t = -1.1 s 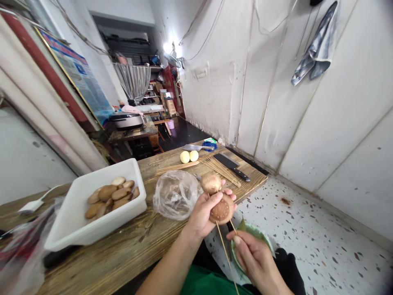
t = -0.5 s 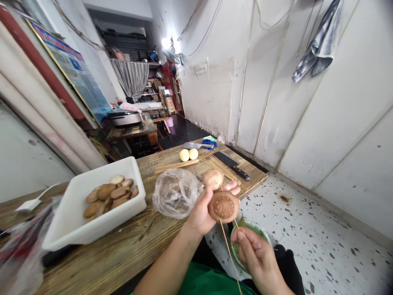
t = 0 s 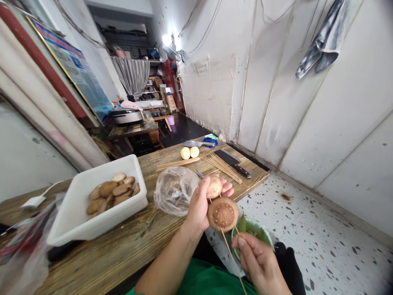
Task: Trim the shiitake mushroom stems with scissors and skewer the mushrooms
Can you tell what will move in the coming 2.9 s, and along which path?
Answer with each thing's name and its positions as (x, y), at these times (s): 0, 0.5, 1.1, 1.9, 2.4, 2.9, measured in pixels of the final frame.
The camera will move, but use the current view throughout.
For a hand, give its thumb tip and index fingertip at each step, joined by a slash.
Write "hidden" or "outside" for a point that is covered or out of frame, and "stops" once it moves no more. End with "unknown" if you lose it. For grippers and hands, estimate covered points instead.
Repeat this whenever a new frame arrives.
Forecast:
shiitake mushrooms on two bamboo skewers: (222, 211) (219, 213) (215, 207) (219, 212) (218, 201) (233, 193)
left hand: (211, 176)/(218, 177) (209, 177)/(216, 178) (204, 174)/(212, 176) (205, 173)/(217, 174) (205, 169)/(215, 172) (218, 164)/(223, 166)
right hand: (238, 237)/(234, 253) (234, 235)/(231, 253) (228, 224)/(224, 240) (235, 242)/(228, 250) (233, 227)/(228, 237) (237, 225)/(226, 219)

